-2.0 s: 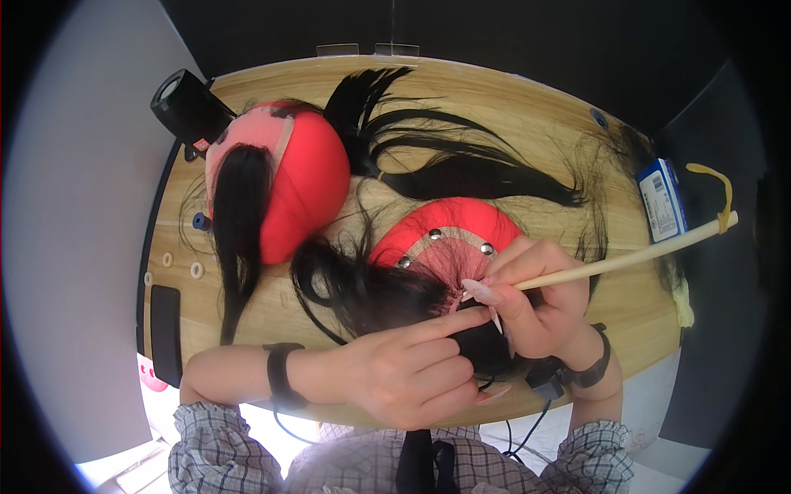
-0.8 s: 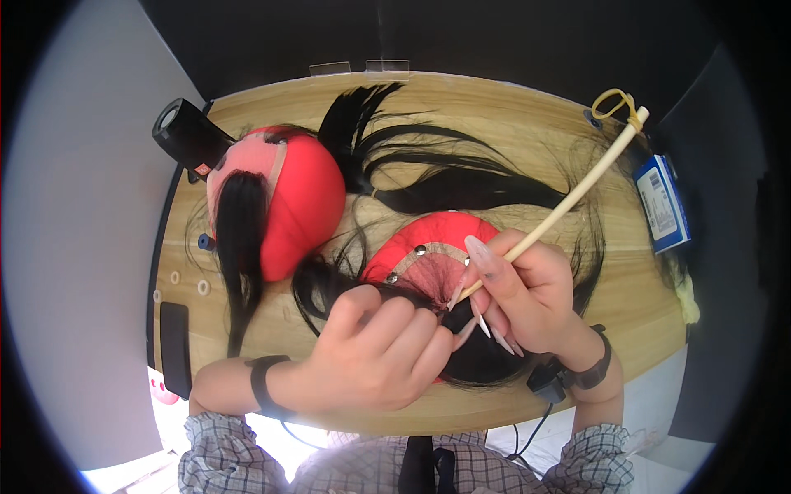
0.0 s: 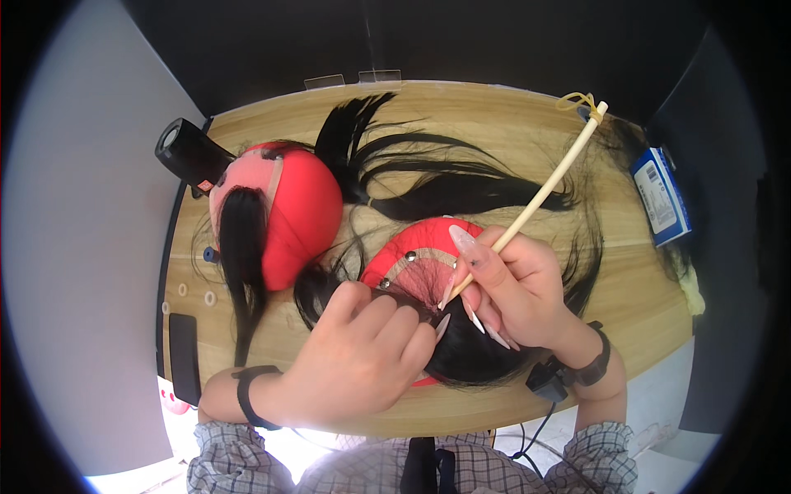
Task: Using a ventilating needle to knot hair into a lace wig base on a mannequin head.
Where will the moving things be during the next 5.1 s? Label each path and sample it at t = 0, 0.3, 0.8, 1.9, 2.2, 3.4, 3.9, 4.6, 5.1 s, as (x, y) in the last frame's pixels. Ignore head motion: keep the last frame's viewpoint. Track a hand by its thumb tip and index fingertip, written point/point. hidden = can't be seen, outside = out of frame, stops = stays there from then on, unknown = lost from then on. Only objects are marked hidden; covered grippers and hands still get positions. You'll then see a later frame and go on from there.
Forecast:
left hand: (404, 353)/(401, 344) (401, 353)/(392, 356) (441, 367)/(414, 381) (457, 386)/(433, 391) (457, 384)/(433, 390) (454, 384)/(437, 387) (445, 409)/(429, 404) (442, 415)/(427, 414) (446, 417)/(432, 411)
right hand: (475, 247)/(457, 282) (475, 246)/(457, 280) (474, 247)/(457, 278) (458, 270)/(450, 281) (460, 271)/(446, 276) (468, 265)/(449, 276) (472, 254)/(457, 270) (479, 256)/(452, 258) (484, 248)/(466, 274)

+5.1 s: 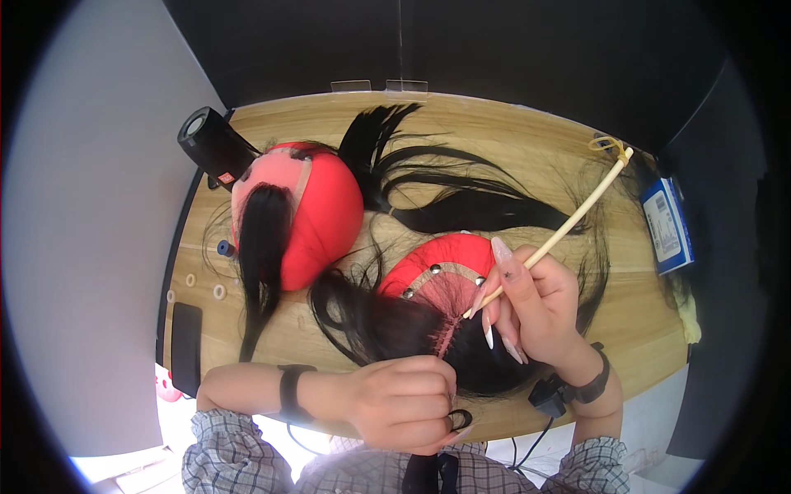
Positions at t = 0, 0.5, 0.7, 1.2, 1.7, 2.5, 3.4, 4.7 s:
wooden ventilating needle: (559, 235) (560, 233) (558, 231) (565, 237) (559, 239) (553, 233) (561, 250) (563, 259)
right hand: (505, 266)/(486, 289) (499, 273)/(470, 263) (498, 272)/(476, 276) (499, 276)/(485, 288) (507, 267)/(482, 291) (508, 255)/(481, 283) (508, 279)/(483, 300) (502, 292)/(482, 311)

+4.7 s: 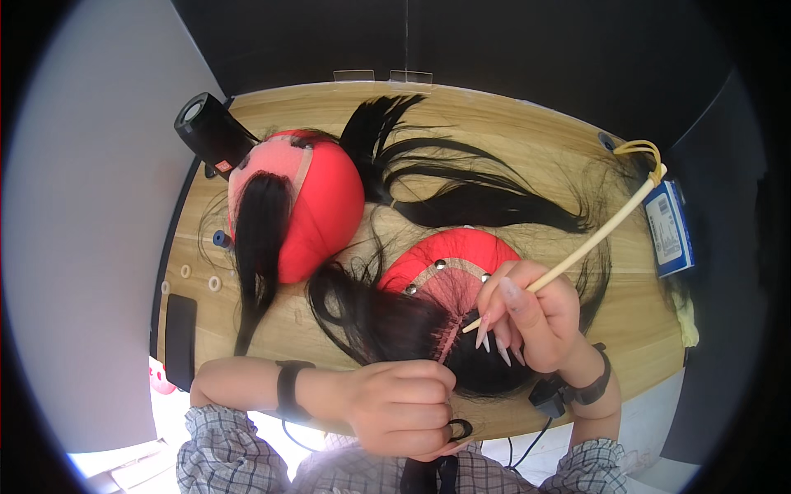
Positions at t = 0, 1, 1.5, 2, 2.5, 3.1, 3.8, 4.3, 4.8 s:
wooden ventilating needle: (572, 258) (570, 235) (572, 245) (572, 244) (572, 236) (574, 237) (589, 235) (743, 183) (629, 311)
right hand: (510, 290)/(487, 310) (497, 294)/(489, 302) (498, 293)/(485, 304) (502, 293)/(486, 303) (500, 294)/(493, 301) (506, 275)/(509, 277) (549, 230)/(541, 252) (743, 161)/(724, 96) (574, 291)/(568, 292)

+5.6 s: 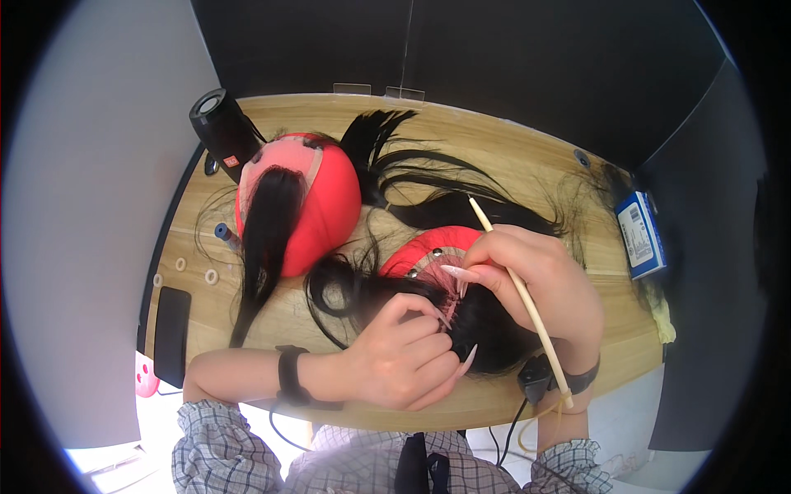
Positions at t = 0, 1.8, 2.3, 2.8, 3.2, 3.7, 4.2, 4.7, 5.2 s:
wooden ventilating needle: (525, 296) (560, 290) (557, 291) (568, 279) (579, 254) (532, 299) (523, 311) (537, 305) (539, 310)
right hand: (474, 273)/(479, 266) (480, 286)/(497, 288) (483, 300)/(496, 299) (510, 273)/(513, 286) (559, 203)/(558, 205) (480, 288)/(480, 277) (472, 293)/(483, 279) (478, 294)/(495, 282) (484, 303)/(498, 278)

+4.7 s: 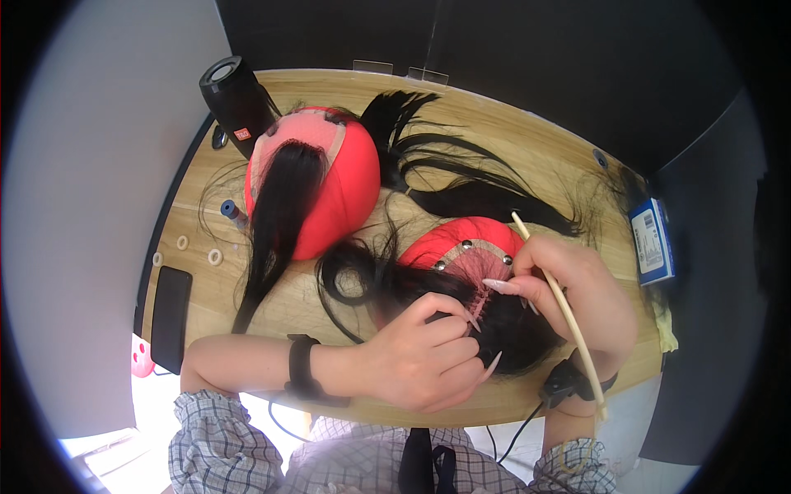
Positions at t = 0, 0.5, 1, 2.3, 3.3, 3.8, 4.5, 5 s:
wooden ventilating needle: (565, 308) (569, 314) (579, 321) (539, 314) (552, 308) (553, 310) (580, 254) (527, 257)
left hand: (479, 358)/(455, 368) (479, 358)/(455, 368) (478, 359)/(455, 369) (476, 362)/(454, 370) (475, 363)/(458, 369) (477, 361)/(460, 368) (476, 375)/(445, 382) (477, 373)/(445, 384)
right hand: (506, 291)/(524, 280) (513, 301)/(530, 277) (544, 293)/(544, 267) (512, 303)/(521, 285) (512, 271)/(524, 277) (516, 278)/(533, 284) (549, 197)/(543, 208) (514, 205)/(511, 210)

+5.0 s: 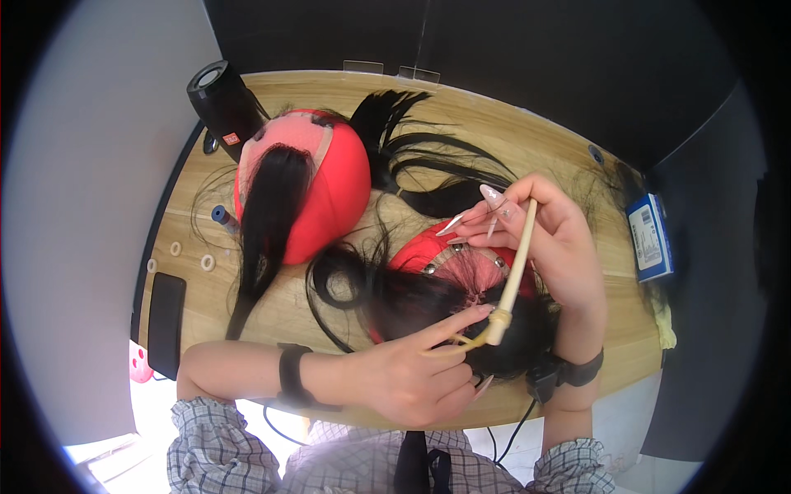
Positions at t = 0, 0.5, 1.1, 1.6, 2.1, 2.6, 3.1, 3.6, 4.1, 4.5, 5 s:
wooden ventilating needle: (520, 259) (510, 233) (638, 285) (557, 328) (559, 346) (558, 351) (560, 369) (545, 361) (565, 372) (543, 366) (564, 367)
left hand: (471, 376)/(438, 387) (472, 378)/(435, 388) (472, 363)/(439, 373) (474, 364)/(442, 371) (469, 366)/(438, 374) (460, 374)/(446, 370) (458, 372)/(439, 374) (465, 368)/(436, 378) (461, 372)/(445, 373) (465, 369)/(434, 379) (466, 370)/(437, 380)
right hand: (506, 206)/(503, 211) (519, 203)/(516, 179) (614, 214)/(631, 226) (522, 312)/(520, 300) (524, 325)/(524, 312) (523, 337)/(526, 326) (528, 350)/(530, 341) (518, 345)/(522, 333) (533, 352)/(539, 345) (522, 347)/(517, 339) (546, 348)/(548, 334)

